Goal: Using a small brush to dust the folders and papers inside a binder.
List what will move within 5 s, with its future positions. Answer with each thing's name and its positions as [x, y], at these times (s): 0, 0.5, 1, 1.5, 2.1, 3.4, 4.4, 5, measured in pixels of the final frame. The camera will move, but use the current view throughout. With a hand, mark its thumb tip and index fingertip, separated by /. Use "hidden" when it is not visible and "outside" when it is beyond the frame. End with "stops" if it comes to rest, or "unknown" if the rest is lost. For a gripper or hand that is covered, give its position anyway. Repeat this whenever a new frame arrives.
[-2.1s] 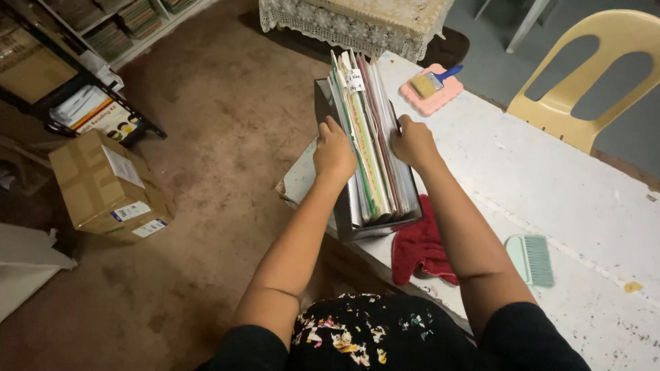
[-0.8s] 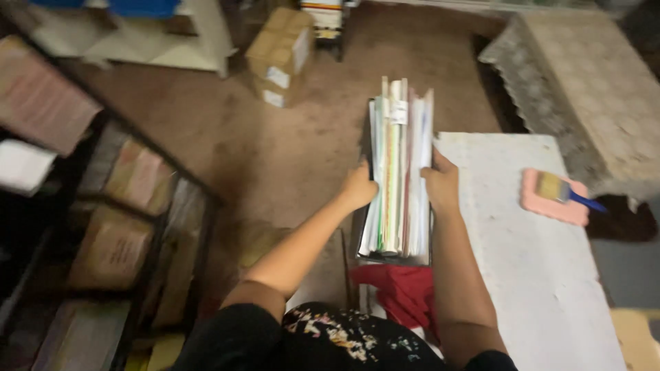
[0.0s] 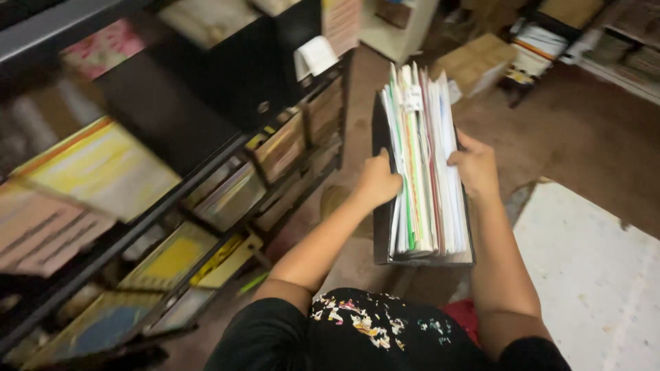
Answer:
black file box with white, green and maroon folders: [423, 170] [324, 164] [279, 165] [247, 155] [217, 126] [181, 110] [153, 87] [154, 91]
left hand: [393, 176]/[382, 153] [288, 193]/[278, 184] [244, 218]/[214, 193] [210, 190]/[188, 175] [170, 139]/[150, 131] [219, 152]/[180, 124] [135, 109]/[119, 91] [131, 105]/[114, 85]
right hand: [446, 161]/[450, 128] [342, 150]/[320, 109] [293, 155]/[268, 114] [258, 140]/[234, 102] [210, 87]/[196, 63] [235, 168]/[183, 122] [172, 127]/[124, 66] [167, 120]/[119, 62]

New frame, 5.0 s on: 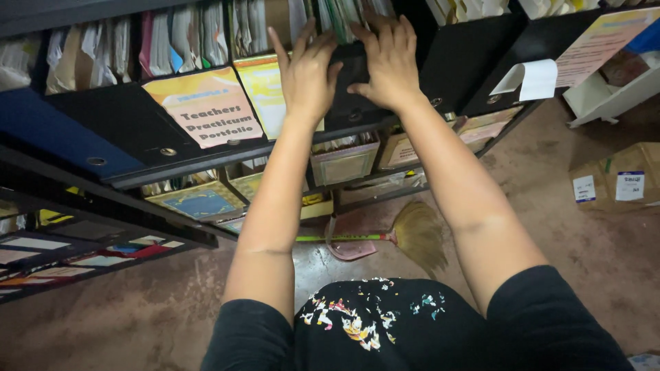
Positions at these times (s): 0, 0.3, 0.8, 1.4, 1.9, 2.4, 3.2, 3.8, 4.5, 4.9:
black file box with yellow and cream folders: [464, 43] [464, 43] [464, 43] [464, 43] [471, 31] [473, 18] [473, 29] [487, 65] [483, 78] [478, 76]
left hand: [338, 66]/[337, 43] [338, 62]/[336, 42] [342, 64]/[340, 41] [400, 58]/[412, 13] [462, 48]/[468, 21] [463, 45]/[473, 10] [456, 71]/[464, 37] [444, 93]/[439, 65] [440, 84]/[453, 41] [426, 68]/[433, 28]
right hand: [353, 92]/[356, 24] [352, 86]/[358, 21] [356, 90]/[360, 22] [459, 50]/[472, 24] [479, 27]/[495, 18] [461, 27]/[474, 14] [457, 53]/[481, 51] [471, 143]/[496, 143] [476, 163]/[496, 162] [473, 162]/[495, 164]

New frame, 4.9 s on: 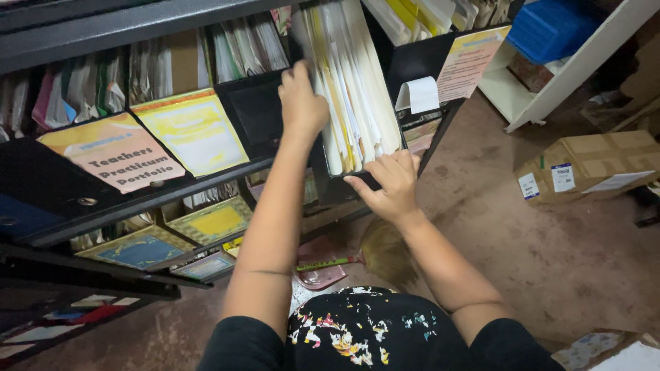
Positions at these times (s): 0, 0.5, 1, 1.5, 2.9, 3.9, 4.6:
black file box with yellow and cream folders: [351, 101] [355, 104] [350, 96] [351, 105] [444, 311] outside outside
left hand: [308, 99]/[306, 65] [312, 93]/[319, 69] [312, 93]/[294, 54] [313, 108]/[303, 85] [412, 299]/[428, 261] outside outside
right hand: [346, 177]/[368, 176] [426, 82]/[414, 65] [368, 61]/[378, 45] [374, 62]/[370, 69] [510, 308]/[498, 306] outside outside

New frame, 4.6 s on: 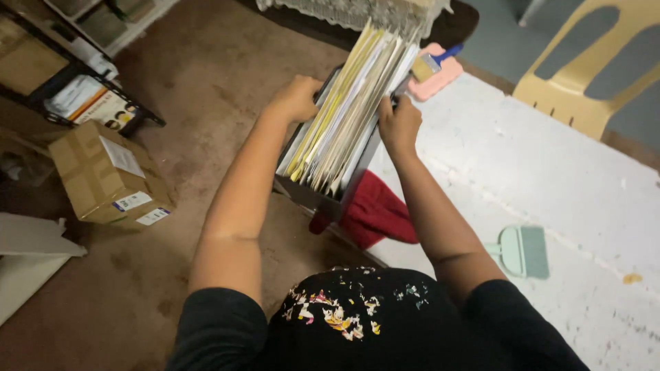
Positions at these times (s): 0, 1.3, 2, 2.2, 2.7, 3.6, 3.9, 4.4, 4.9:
black file box with yellow and cream folders: [343, 122] [334, 112] [335, 113] [337, 112] [341, 103] [332, 88] stops
red cloth: [373, 211] [396, 195] [408, 196] stops
small mint-green hand brush: [521, 253] [521, 253] [521, 253] [521, 253] [521, 253] [521, 253] [521, 253] [536, 239] [575, 198]
left hand: [316, 110]/[326, 100] [364, 138]/[363, 135] [352, 142]/[353, 140] [347, 143]/[347, 142] [332, 129]/[320, 117] [484, 221]/[519, 194] [524, 247]/[579, 217] [535, 222]/[586, 190] [492, 184]/[507, 144]
right hand: [386, 95]/[392, 102] [401, 203]/[410, 172] [364, 132]/[379, 103] [355, 143]/[373, 119] [345, 130]/[371, 115] [509, 214]/[531, 194] [531, 242]/[553, 219] [499, 248]/[503, 228] [571, 204]/[580, 191]

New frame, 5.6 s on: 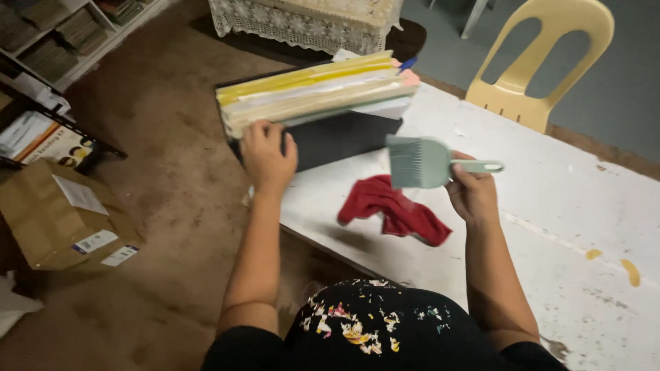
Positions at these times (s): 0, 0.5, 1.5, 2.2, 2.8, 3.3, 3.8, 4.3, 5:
black file box with yellow and cream folders: [315, 111] [323, 110] [333, 145] [329, 142] [334, 145] [333, 147] [327, 141] [317, 131] [320, 141]
small mint-green hand brush: [428, 163] [434, 152] [452, 153] [492, 126] [478, 127] [453, 143] [447, 147] [407, 163] [391, 164]
left hand: [288, 136]/[282, 129] [284, 151]/[276, 129] [283, 180]/[272, 163] [271, 184]/[259, 149] [283, 184]/[256, 159] [305, 184]/[281, 145] [301, 176]/[285, 154] [302, 171]/[298, 154] [319, 181]/[319, 163]
right hand: [452, 166]/[453, 155] [463, 159]/[454, 151] [491, 142]/[480, 152] [499, 113]/[517, 121] [468, 115]/[482, 128] [468, 136]/[476, 146] [467, 138]/[468, 146] [395, 159]/[396, 141] [384, 158]/[381, 136]

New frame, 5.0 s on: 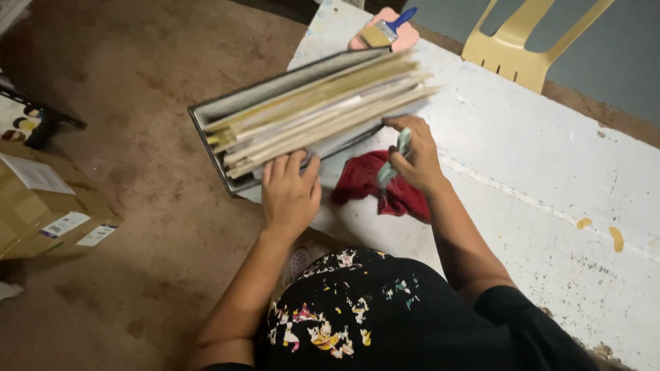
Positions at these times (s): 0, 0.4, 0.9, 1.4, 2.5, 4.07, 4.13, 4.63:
small mint-green hand brush: [397, 155] [391, 148] [446, 122] [478, 113] [411, 119] [384, 128] [433, 117] [344, 136]
left hand: [316, 177]/[317, 158] [309, 180]/[317, 167] [314, 195]/[320, 170] [312, 196]/[319, 165] [305, 182]/[310, 151] [310, 187]/[312, 160] [309, 183]/[312, 159] [308, 182]/[312, 158]
right hand: [389, 147]/[386, 123] [385, 141]/[381, 113] [484, 119]/[479, 117] [506, 117]/[499, 124] [432, 124]/[433, 132] [396, 126]/[408, 126] [437, 110]/[445, 115] [367, 135]/[365, 130]

